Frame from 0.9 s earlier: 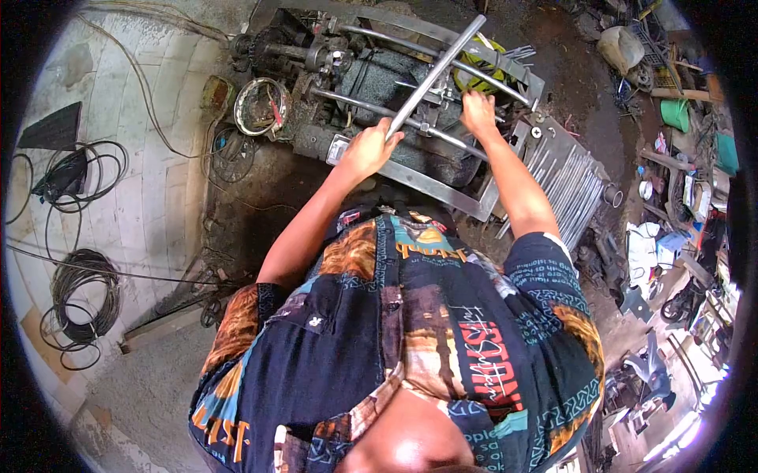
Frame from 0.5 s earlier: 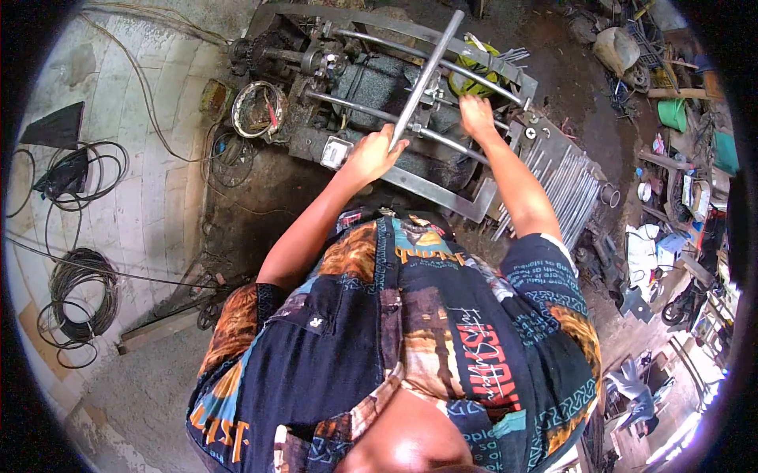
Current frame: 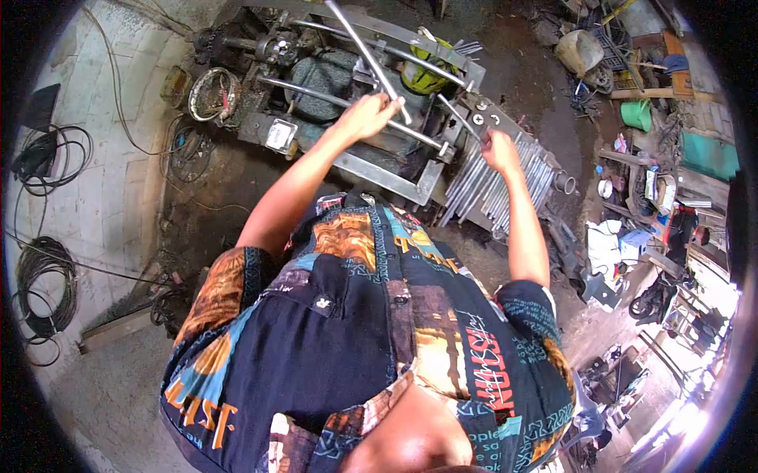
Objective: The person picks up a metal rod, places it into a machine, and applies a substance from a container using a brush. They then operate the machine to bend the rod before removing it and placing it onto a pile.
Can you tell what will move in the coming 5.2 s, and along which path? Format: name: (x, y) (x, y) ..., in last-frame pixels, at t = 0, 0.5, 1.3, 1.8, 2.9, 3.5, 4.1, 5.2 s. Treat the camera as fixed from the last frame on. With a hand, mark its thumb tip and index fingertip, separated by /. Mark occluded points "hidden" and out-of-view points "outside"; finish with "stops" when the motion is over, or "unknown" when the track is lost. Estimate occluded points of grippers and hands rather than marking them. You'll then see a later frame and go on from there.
long thick metal lever bar: (370, 59) (356, 55) (328, 49) stops
thin steel rod: (467, 124) (417, 151) (333, 115) (331, 113) (394, 56) (410, 91) (363, 108) hidden
left hand: (401, 102)/(384, 110) (316, 70)/(311, 65) (240, 97)/(244, 92) (235, 108)/(238, 104) (332, 87)/(336, 77) (390, 86)/(393, 84) (364, 108)/(367, 107) (324, 106)/(324, 100)
right hand: (486, 146)/(485, 140) (432, 177)/(431, 172) (331, 114)/(340, 112) (334, 105)/(337, 109) (403, 53)/(399, 55) (412, 84)/(407, 98) (387, 124)/(393, 110) (445, 119)/(447, 115)

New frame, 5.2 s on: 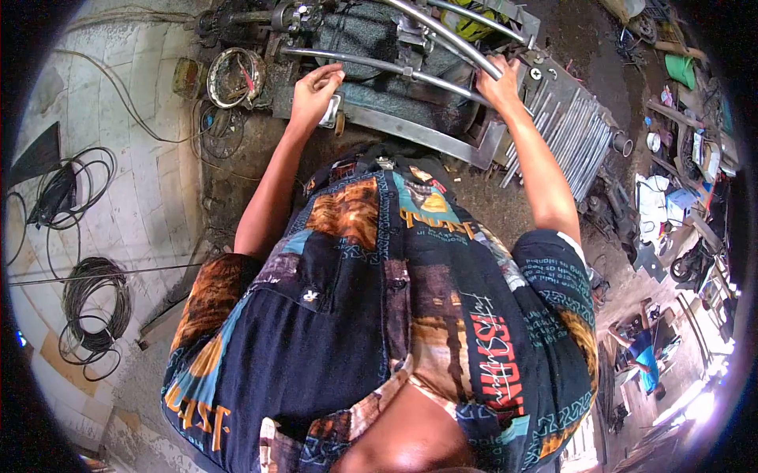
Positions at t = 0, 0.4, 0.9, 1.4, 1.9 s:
thin steel rod: hidden hidden (454, 49) (440, 41) (439, 39)
left hand: (340, 76)/(340, 69) (346, 89)/(346, 82) (358, 89)/(356, 84) stops
right hand: (481, 73)/(483, 68) (479, 62)/(479, 58) (457, 48)/(454, 42) stops

